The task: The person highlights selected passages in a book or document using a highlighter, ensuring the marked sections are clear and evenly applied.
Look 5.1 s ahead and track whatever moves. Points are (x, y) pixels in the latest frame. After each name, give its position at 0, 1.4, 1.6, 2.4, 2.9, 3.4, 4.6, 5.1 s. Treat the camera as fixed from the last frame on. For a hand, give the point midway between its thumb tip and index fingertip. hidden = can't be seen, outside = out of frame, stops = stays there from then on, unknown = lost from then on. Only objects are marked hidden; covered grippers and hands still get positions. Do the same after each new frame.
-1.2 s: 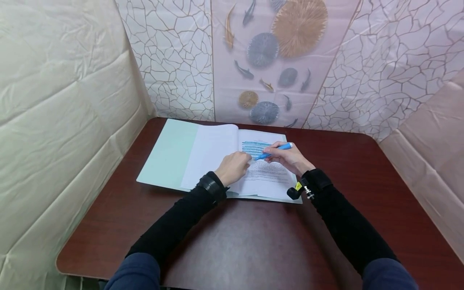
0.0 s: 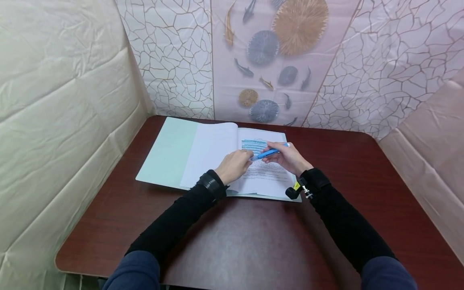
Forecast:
blue highlighter: (271, 151) (269, 151) (269, 151) (266, 153) (267, 163) (277, 147) (307, 155) (308, 156)
translucent highlighter cap: (252, 160) (251, 158) (252, 157) (249, 156) (248, 155) (271, 131) (304, 141) (305, 144)
right hand: (270, 147) (267, 148) (266, 147) (270, 152) (268, 162) (280, 147) (310, 154) (311, 156)

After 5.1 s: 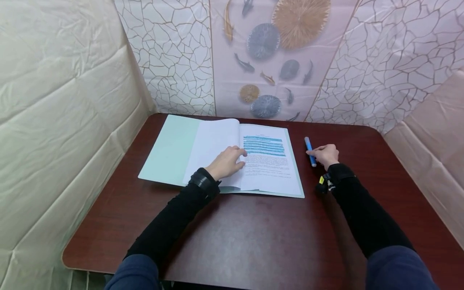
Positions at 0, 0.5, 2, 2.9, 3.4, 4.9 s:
white printed pages: (237, 154) (237, 154) (237, 153) (241, 144) (249, 145) (261, 155)
left hand: (250, 160) (247, 158) (234, 146) (229, 144) (227, 143) (228, 150)
right hand: (314, 152) (308, 143) (222, 182) (229, 169) (235, 166) (267, 158)

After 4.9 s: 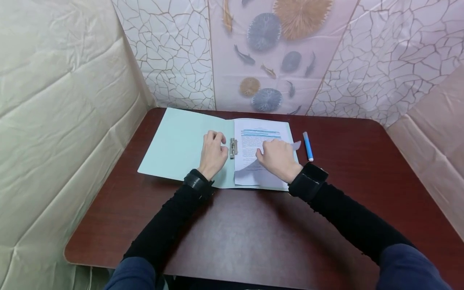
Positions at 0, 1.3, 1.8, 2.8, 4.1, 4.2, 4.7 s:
left hand: (229, 145) (235, 153) (235, 154) (237, 154) (177, 137) (171, 139) (165, 126)
right hand: (268, 153) (286, 148) (285, 151) (284, 155) (286, 154) (286, 154) (290, 151)

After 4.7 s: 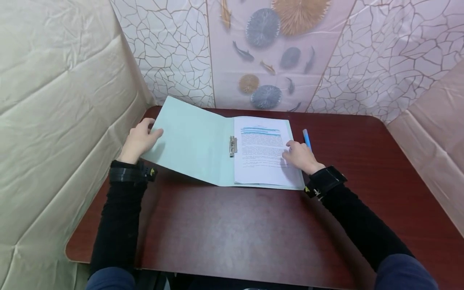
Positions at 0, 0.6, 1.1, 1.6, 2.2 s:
mint green folder: (223, 148) (233, 146) (248, 144) (266, 144) (265, 150)
left hand: (164, 124) (192, 99) (235, 125) (250, 147) (256, 155)
right hand: (290, 148) (292, 146) (295, 141) (303, 141) (304, 135)

